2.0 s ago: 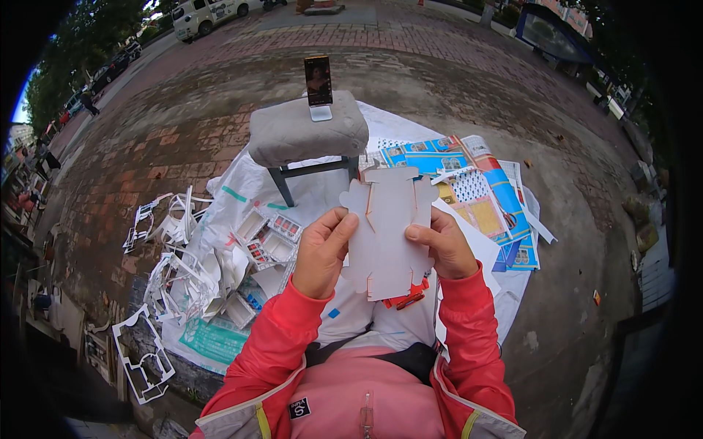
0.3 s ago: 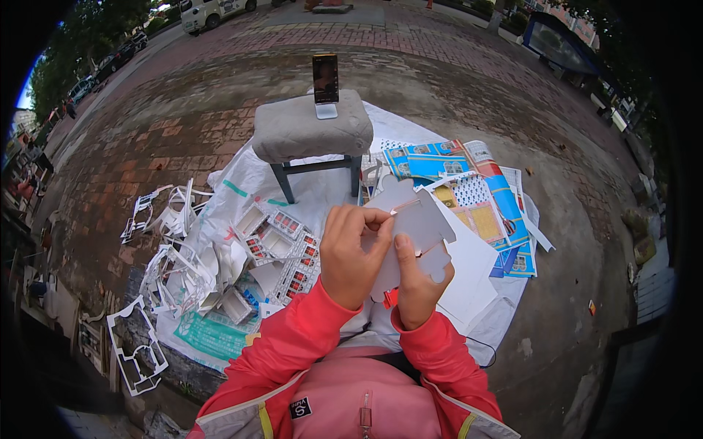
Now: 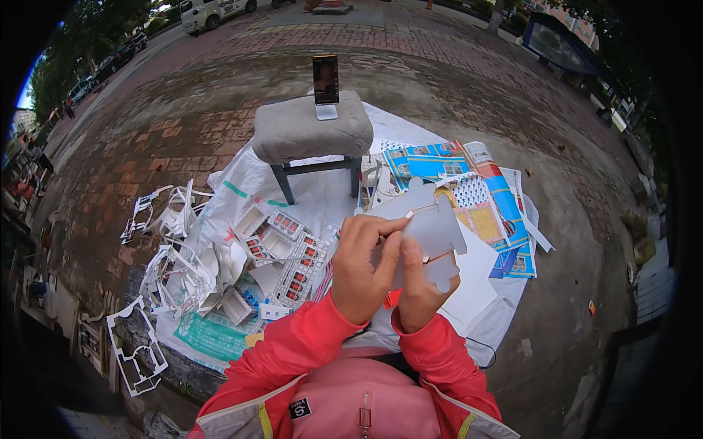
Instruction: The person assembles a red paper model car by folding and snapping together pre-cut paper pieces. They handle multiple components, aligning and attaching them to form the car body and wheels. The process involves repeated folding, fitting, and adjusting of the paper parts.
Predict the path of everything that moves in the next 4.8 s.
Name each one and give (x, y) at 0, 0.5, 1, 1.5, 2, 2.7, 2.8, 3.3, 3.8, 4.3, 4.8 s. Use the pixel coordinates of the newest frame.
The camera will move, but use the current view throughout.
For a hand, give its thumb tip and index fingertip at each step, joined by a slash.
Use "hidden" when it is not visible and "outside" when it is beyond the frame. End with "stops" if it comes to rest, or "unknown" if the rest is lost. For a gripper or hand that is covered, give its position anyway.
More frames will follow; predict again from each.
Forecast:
red paper car cutout with white back: (411, 236) (409, 233) (413, 231) (417, 233) (419, 236) (423, 236) (426, 235) (419, 242) (409, 255) (407, 249) (405, 264)
left hand: (394, 236)/(400, 222) (386, 233)/(383, 222) (395, 233)/(391, 223) (388, 229)/(388, 217) (396, 227)/(395, 217) (395, 238)/(402, 218) (392, 242)/(408, 219) (401, 224)/(401, 204) (391, 224)/(387, 218) (391, 218)/(390, 212) (385, 228)/(392, 228)
right hand: (408, 245)/(418, 229) (410, 241)/(415, 223) (414, 242)/(419, 232) (416, 243)/(422, 234) (415, 246)/(423, 241) (416, 247)/(423, 240) (417, 246)/(427, 241) (424, 245)/(423, 229) (413, 246)/(415, 239) (403, 249)/(413, 258) (418, 247)/(412, 241)

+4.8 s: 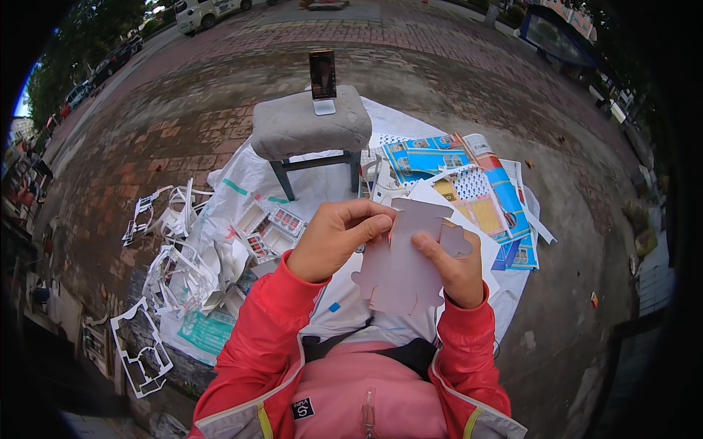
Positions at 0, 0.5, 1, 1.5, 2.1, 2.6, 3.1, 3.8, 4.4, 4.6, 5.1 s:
red paper car cutout with white back: (406, 257) (402, 264) (398, 267) (392, 246) (400, 257) (396, 242) (391, 245) (395, 263) (394, 250) (398, 249) (401, 246)
left hand: (386, 221)/(393, 221) (389, 233)/(384, 230) (383, 231)/(379, 228) (368, 209)/(361, 211) (376, 245)/(382, 237) (373, 236)/(379, 229) (374, 242)/(378, 235) (381, 246)/(384, 244) (373, 226)/(389, 233) (378, 230)/(389, 228) (378, 229)/(391, 228)
right hand: (419, 240)/(413, 234) (414, 243)/(410, 241) (405, 248)/(403, 244) (416, 232)/(414, 221) (405, 233)/(408, 218) (400, 235)/(399, 224) (391, 236)/(384, 222) (397, 237)/(395, 227) (398, 233)/(400, 223) (407, 231)/(410, 225) (407, 240)/(400, 222)

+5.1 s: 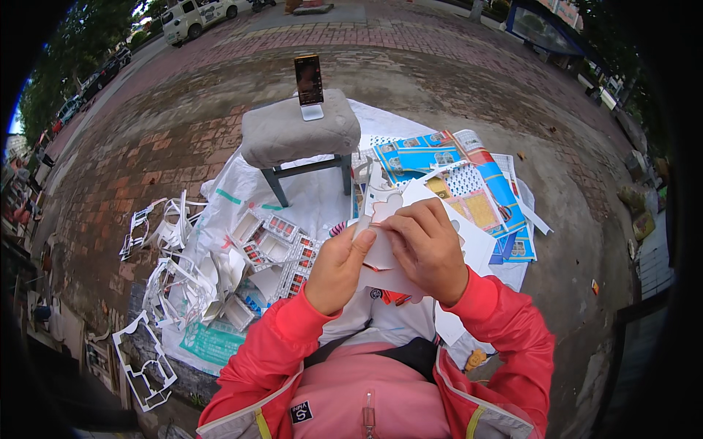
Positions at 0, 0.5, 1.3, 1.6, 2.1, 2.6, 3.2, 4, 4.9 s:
red paper car cutout with white back: (393, 248) (410, 235) (397, 246) (399, 257) (393, 257) (396, 250) (387, 246) (378, 208) (393, 225)
left hand: (369, 232)/(383, 230) (363, 228)/(382, 228) (373, 236)/(372, 228) (381, 243)/(373, 237) (378, 235)/(371, 231) (370, 235)/(368, 227) (371, 233)/(369, 226) (372, 256)/(378, 243) (361, 238)/(357, 223)
right hand: (399, 241)/(391, 224) (389, 258)/(381, 226) (397, 236)/(396, 230) (399, 245)/(393, 232) (395, 236)/(393, 225) (405, 220)/(402, 222) (409, 219)/(402, 222) (414, 245)/(410, 241) (427, 226)/(430, 209)

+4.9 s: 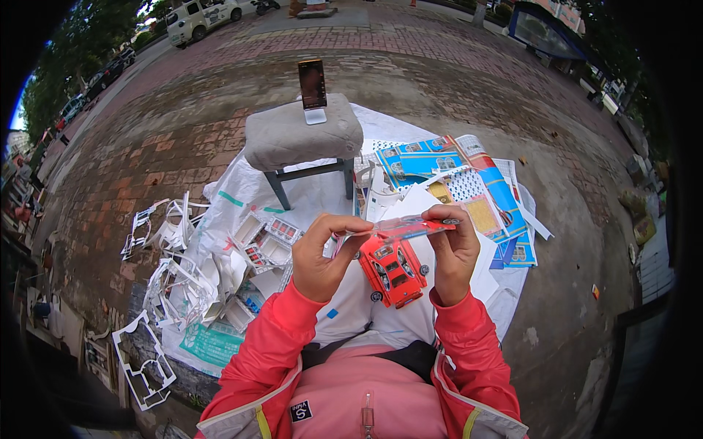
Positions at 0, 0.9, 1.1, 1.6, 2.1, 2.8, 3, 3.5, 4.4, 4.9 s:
red paper car cutout with white back: (393, 228) (393, 236) (393, 234) (384, 217) (381, 215) (378, 210) (370, 210) (371, 213) (368, 219) (371, 219)
left hand: (362, 241)/(358, 226) (377, 247)/(378, 233) (372, 248)/(379, 239) (362, 232)/(367, 222) (367, 236)/(380, 234) (377, 237)/(386, 239) (372, 234)/(381, 233) (358, 218)/(370, 208) (359, 220)/(371, 211) (364, 227)/(378, 223)
right hand: (427, 230)/(430, 213) (431, 217)/(426, 208) (433, 216)/(428, 207) (405, 232)/(400, 225) (405, 230)/(412, 226) (405, 228)/(407, 220) (402, 231)/(402, 217) (415, 235)/(414, 217) (417, 254)/(398, 223) (405, 255)/(398, 222)

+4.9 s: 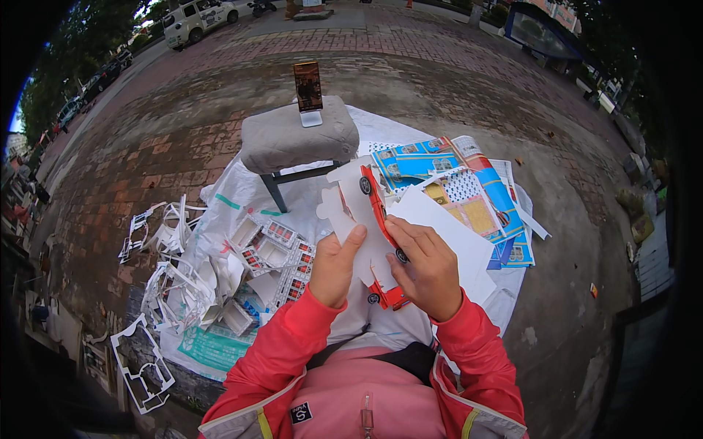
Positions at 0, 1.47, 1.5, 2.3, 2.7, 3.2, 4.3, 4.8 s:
red paper car cutout with white back: (367, 222) (418, 221) (421, 221) (397, 234) (398, 240) (423, 221) (387, 181) (406, 189)
left hand: (361, 230)/(374, 226) (396, 249)/(394, 221) (399, 252)/(397, 220) (404, 272)/(416, 242) (405, 285)/(417, 263) (393, 248)/(382, 214) (366, 216)/(367, 220) (363, 218)/(365, 210)
right hand: (401, 256)/(394, 225) (406, 228)/(405, 221) (409, 226)/(406, 220) (417, 243)/(388, 238) (409, 252)/(380, 243) (426, 218)/(424, 201) (404, 234)/(403, 205) (406, 230)/(399, 212)

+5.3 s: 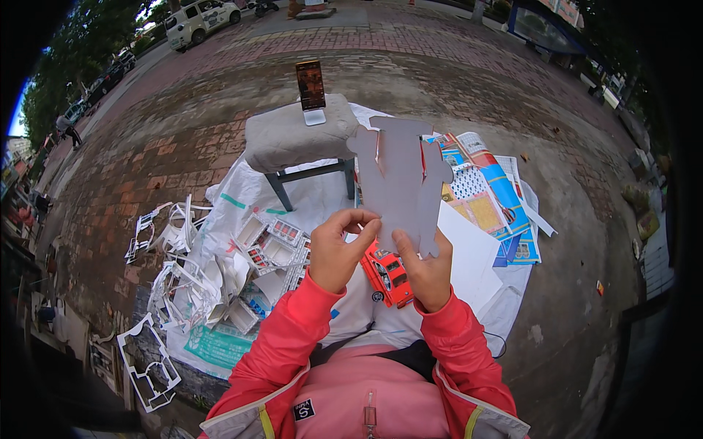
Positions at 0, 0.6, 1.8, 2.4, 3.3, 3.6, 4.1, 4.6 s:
red paper car cutout with white back: (401, 187) (391, 194) (417, 179) (399, 185) (431, 176) (422, 179) (432, 176) (426, 179)
left hand: (373, 227)/(372, 218) (375, 228)/(375, 224) (378, 229)/(374, 224) (382, 238)/(386, 226) (377, 229)/(378, 223) (378, 233)/(376, 222) (385, 241)/(380, 226) (375, 233)/(385, 237)
right hand: (400, 238)/(399, 223) (398, 240)/(400, 232) (405, 228)/(403, 218) (401, 232)/(406, 225) (410, 220)/(414, 210) (400, 227)/(406, 214) (409, 229)/(417, 213) (419, 217)/(418, 204)

